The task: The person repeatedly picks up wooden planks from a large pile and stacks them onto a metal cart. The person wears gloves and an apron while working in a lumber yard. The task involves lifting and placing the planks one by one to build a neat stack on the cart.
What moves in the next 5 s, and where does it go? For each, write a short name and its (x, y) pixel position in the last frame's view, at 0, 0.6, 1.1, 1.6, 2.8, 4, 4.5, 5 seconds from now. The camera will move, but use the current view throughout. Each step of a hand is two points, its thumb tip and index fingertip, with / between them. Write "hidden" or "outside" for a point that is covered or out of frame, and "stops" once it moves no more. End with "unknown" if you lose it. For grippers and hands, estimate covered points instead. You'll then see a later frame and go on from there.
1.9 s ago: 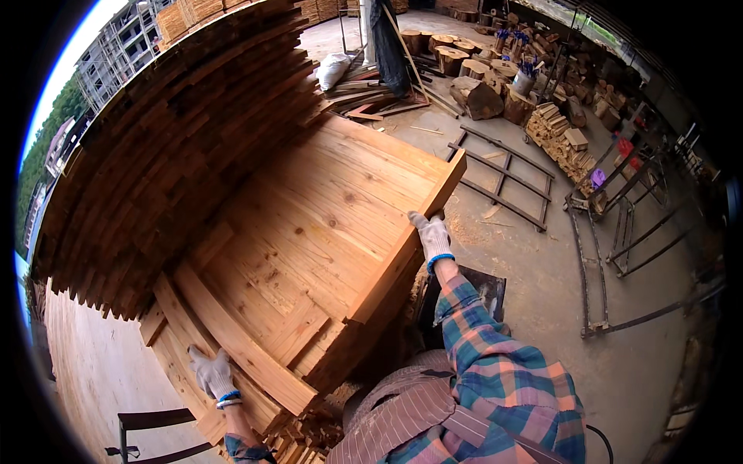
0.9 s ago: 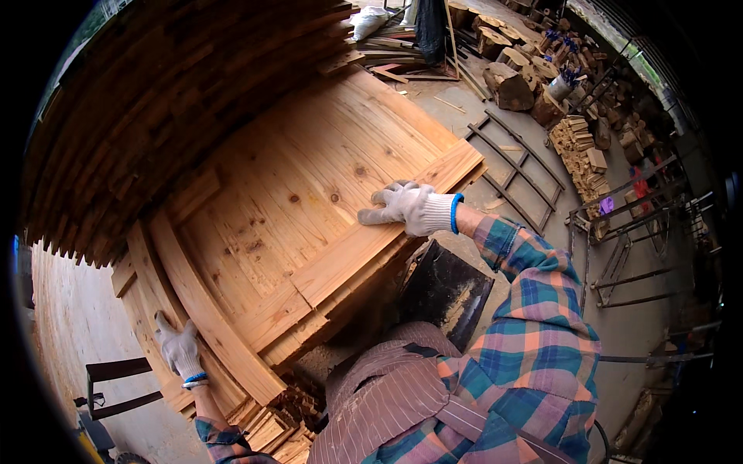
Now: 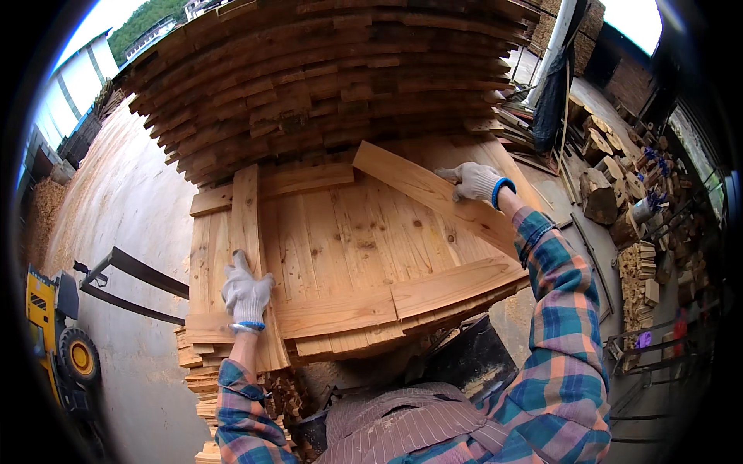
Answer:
long reddish wooden plank: (439, 195) (431, 162) (420, 164) (428, 154) stops
knotty pale wooden plank: (250, 255) (253, 246) (247, 261) (232, 279) (223, 277) hidden hidden hidden
pale wooden plank: (258, 264) (259, 251) (253, 266) (190, 283) (213, 273) hidden hidden hidden
left hand: (268, 279)/(239, 256) (259, 286)/(229, 260) (263, 285)/(231, 263) (208, 274)/(184, 265) (206, 256)/(204, 256) outside outside outside
right hand: (455, 199)/(445, 177) (449, 170)/(428, 155) (426, 178)/(409, 160) (256, 281)/(261, 253) (240, 266)/(244, 244) outside/(260, 455) outside outside

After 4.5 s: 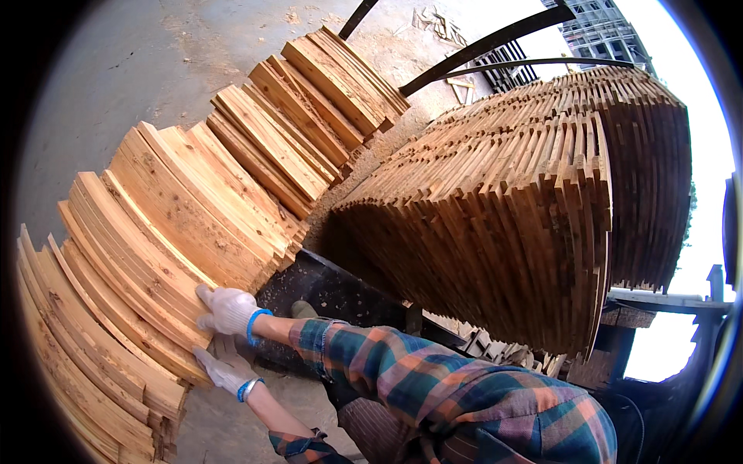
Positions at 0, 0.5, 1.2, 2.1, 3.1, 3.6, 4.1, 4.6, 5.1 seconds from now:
bundle of wooden planks: (134, 261) (136, 261) (239, 340) (642, 236) (609, 230) (620, 235) (625, 244) (629, 244) (614, 238)
left hand: (193, 347)/(199, 341) (170, 338)/(171, 334) (268, 395)/(266, 388) (627, 247)/(612, 234) (584, 194)/(593, 175) (595, 205)/(595, 184) (605, 219)/(600, 188) (599, 261)/(608, 244) (595, 279)/(603, 248)
right hand: (204, 323)/(207, 293) (206, 326)/(209, 292) (297, 384)/(292, 380) (644, 252)/(628, 240) (603, 228)/(588, 235) (605, 226)/(609, 230) (605, 246)/(603, 246) (595, 248)/(595, 244) (592, 245)/(591, 240)

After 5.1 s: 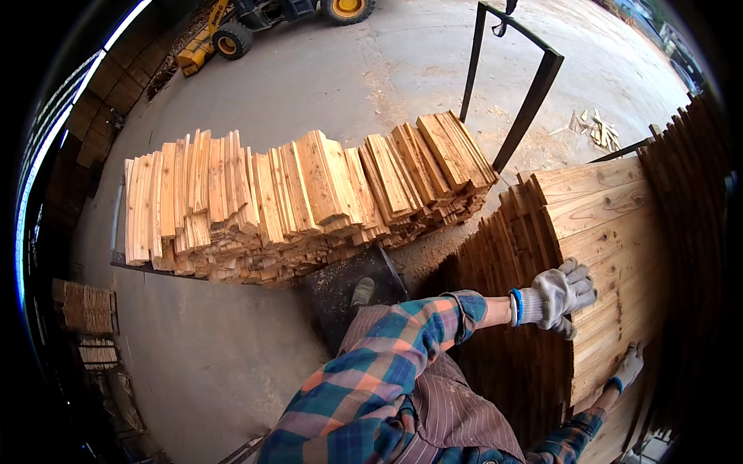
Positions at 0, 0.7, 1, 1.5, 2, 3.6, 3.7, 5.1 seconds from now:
bundle of wooden planks: (615, 290) hidden hidden hidden hidden (601, 261) stops
bundle of knotty wooden planks: (322, 177) (322, 177) (322, 177) (324, 183) (333, 219) (626, 413) (624, 416) (618, 420)
left hand: (565, 331)/(586, 292) (326, 234)/(325, 242) (324, 222)/(327, 225) (329, 208)/(322, 215) (334, 252)/(332, 259) (609, 408)/(610, 389) (610, 412)/(611, 391) (591, 440)/(614, 412)
right hand: (633, 344)/(638, 341) (361, 231)/(373, 220) (337, 218)/(354, 208) (347, 212)/(358, 200) (350, 240)/(363, 238) (623, 440)/(630, 414) (624, 437)/(626, 417) (600, 457)/(610, 452)

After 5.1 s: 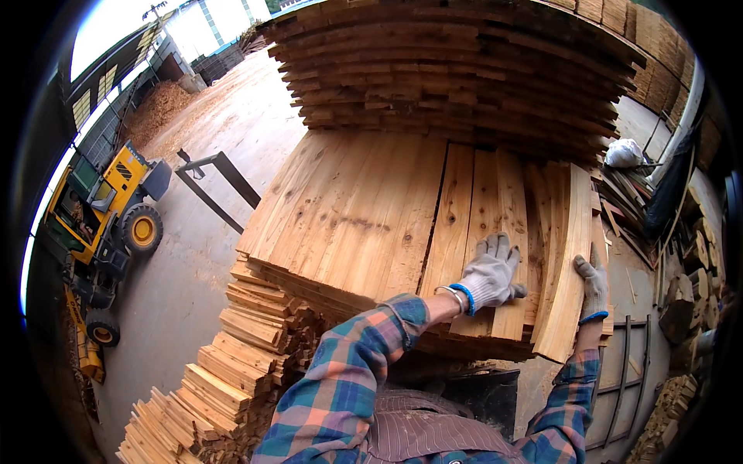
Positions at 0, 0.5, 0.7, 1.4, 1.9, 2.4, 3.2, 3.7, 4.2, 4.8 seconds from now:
bundle of knotty wooden planks: (511, 241) (498, 243) (504, 250) (509, 246) (516, 252) (521, 256) (528, 260) (510, 259) (529, 249) (545, 252)
left hand: (524, 281)/(511, 241) (431, 234)/(414, 209) (441, 237)/(427, 212) (424, 240)/(414, 212) (420, 241)/(408, 211) (422, 240)/(412, 211) (421, 244)/(411, 212) (427, 242)/(420, 211) (468, 348)/(481, 302) (463, 314)/(472, 279)
right hand: (578, 260)/(586, 241) (559, 257)/(557, 256) (561, 256)/(558, 257) (565, 265)/(594, 236) (578, 257)/(592, 247) (524, 244)/(547, 235) (591, 267)/(598, 254) (601, 262)/(605, 256) (522, 317)/(549, 298) (510, 306)/(535, 294)

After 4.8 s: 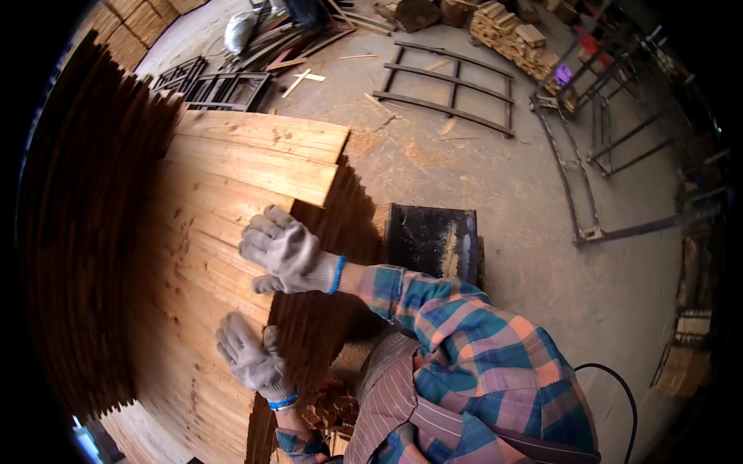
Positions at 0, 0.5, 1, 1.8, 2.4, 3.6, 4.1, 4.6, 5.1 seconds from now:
bundle of knotty wooden planks: (226, 209) (223, 172) (223, 172) hidden hidden hidden hidden hidden hidden
left hand: (267, 329)/(230, 317) (243, 313)/(216, 296) (220, 319)/(197, 298) (310, 275)/(290, 264) (418, 288)/(401, 287) (446, 290)/(437, 278) (443, 288)/(437, 281) (445, 309)/(434, 305) (449, 200)/(438, 198)
right hand: (252, 289)/(244, 255) (385, 332)/(385, 315) (517, 387)/(520, 386) (537, 327)/(537, 328) (534, 337)/(536, 336) (534, 282)/(535, 277) (546, 299)/(545, 298) (536, 241)/(536, 238) (522, 185)/(522, 184)

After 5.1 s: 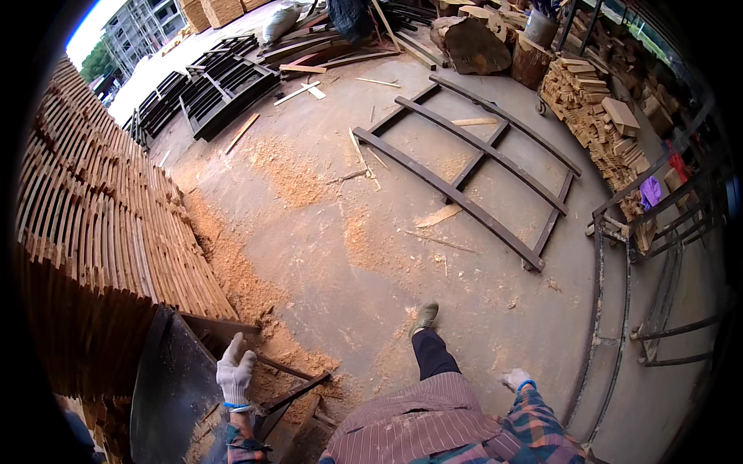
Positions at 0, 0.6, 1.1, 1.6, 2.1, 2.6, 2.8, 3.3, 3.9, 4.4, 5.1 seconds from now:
wide orange plank with a knot: (302, 68) (302, 68) (302, 68) (302, 68) (302, 68) (302, 68) (302, 68) (303, 71) (316, 82) (313, 81) (287, 76)
narrow pale plank with bark side: (297, 93) (297, 93) (297, 93) (297, 93) (297, 93) (297, 93) (297, 93) (297, 93) (297, 96) (306, 72) (286, 89)
left hand: (250, 359)/(239, 342) (336, 314)/(335, 315) (303, 132)/(298, 135) (338, 115)/(331, 122) (363, 132)/(360, 139) (294, 77)/(289, 84) (306, 88)/(304, 96) (328, 81)/(332, 88) (333, 79)/(335, 82) (333, 78)/(335, 82) (299, 80)/(299, 88)
right hand: (496, 379)/(500, 375) (477, 215)/(482, 211) (473, 150)/(481, 153) (467, 126)/(474, 131) (414, 62)/(417, 62) (352, 57)/(353, 55) (331, 60)/(332, 57) (310, 76)/(310, 74) (319, 88)/(313, 87) (329, 63)/(329, 67) (302, 62)/(302, 67)

